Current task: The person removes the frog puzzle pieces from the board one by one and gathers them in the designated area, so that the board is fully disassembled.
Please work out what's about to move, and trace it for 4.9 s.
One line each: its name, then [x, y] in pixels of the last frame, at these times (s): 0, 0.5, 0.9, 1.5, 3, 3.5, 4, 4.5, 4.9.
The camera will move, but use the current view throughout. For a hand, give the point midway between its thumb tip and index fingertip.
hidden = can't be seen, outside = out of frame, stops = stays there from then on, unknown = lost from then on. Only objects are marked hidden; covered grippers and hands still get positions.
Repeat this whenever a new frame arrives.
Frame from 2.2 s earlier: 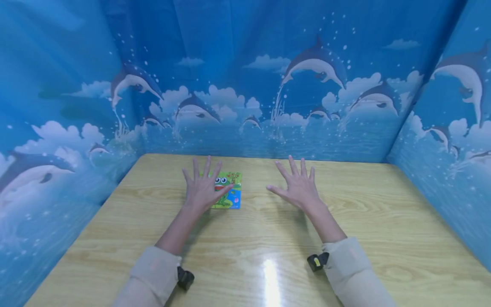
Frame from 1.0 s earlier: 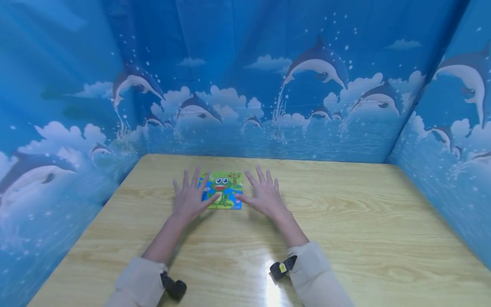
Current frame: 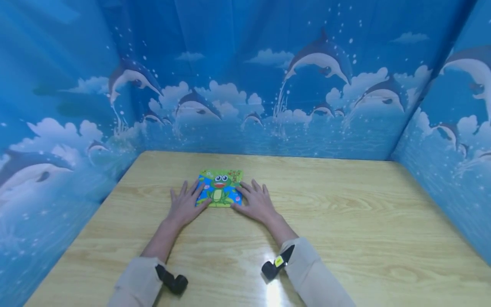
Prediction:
frog puzzle board: [220, 188] [223, 191] [229, 196] [237, 201] [256, 213] [263, 218] [270, 222] stops
green and blue puzzle piece: [209, 177] [210, 180] [217, 184] [223, 188] [242, 199] [248, 204] [254, 206] stops
frog eyes puzzle piece: [221, 177] [223, 180] [230, 184] [237, 188] [256, 200] [263, 204] [270, 208] stops
green puzzle piece with red flowers: [234, 177] [237, 179] [244, 183] [251, 187] [271, 199] [278, 203] [285, 207] [286, 207] hidden
left hand: [207, 191] [210, 195] [216, 198] [223, 204] [243, 218] [250, 223] [257, 227] [252, 228] unknown
right hand: [233, 196] [236, 198] [243, 203] [251, 209] [273, 225] [281, 229] [289, 233] [287, 229] [263, 209]

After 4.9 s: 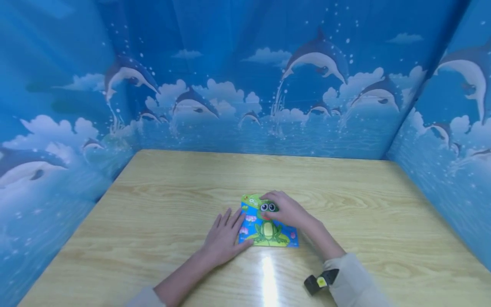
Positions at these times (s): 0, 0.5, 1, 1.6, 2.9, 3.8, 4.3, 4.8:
green and blue puzzle piece: [252, 205] [252, 205] [252, 204] [253, 204] [254, 203] [262, 198] [287, 196] [306, 197]
right hand: [260, 207] [251, 205] [251, 205] [250, 206] [252, 204] [264, 198] [289, 196] [307, 197]

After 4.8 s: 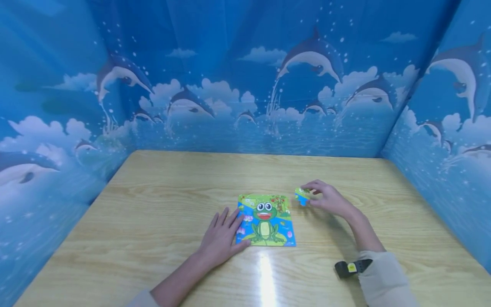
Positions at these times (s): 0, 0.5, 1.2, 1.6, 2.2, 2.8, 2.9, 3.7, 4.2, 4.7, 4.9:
right hand: [303, 195] [308, 200] [308, 201] [307, 200] [307, 200] [307, 200] [307, 200] [307, 201] [307, 199] [276, 200] [265, 203]

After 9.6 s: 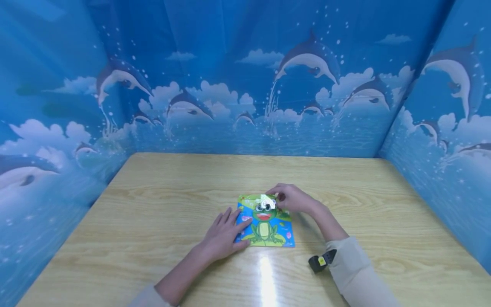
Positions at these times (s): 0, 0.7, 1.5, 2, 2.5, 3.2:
frog eyes puzzle piece: [267, 202] [299, 198] [323, 201] stops
right hand: [270, 199] [302, 195] [326, 199] stops

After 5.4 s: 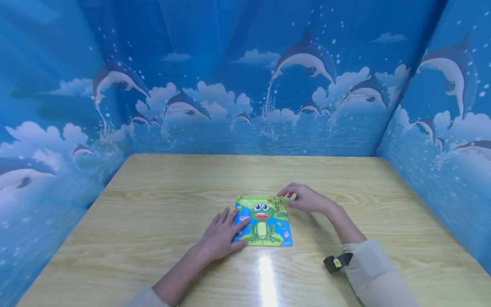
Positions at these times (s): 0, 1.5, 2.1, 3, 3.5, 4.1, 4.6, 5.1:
right hand: [283, 200] [272, 209] [272, 207] [273, 211] [273, 208] [274, 206] [275, 206] [279, 201]

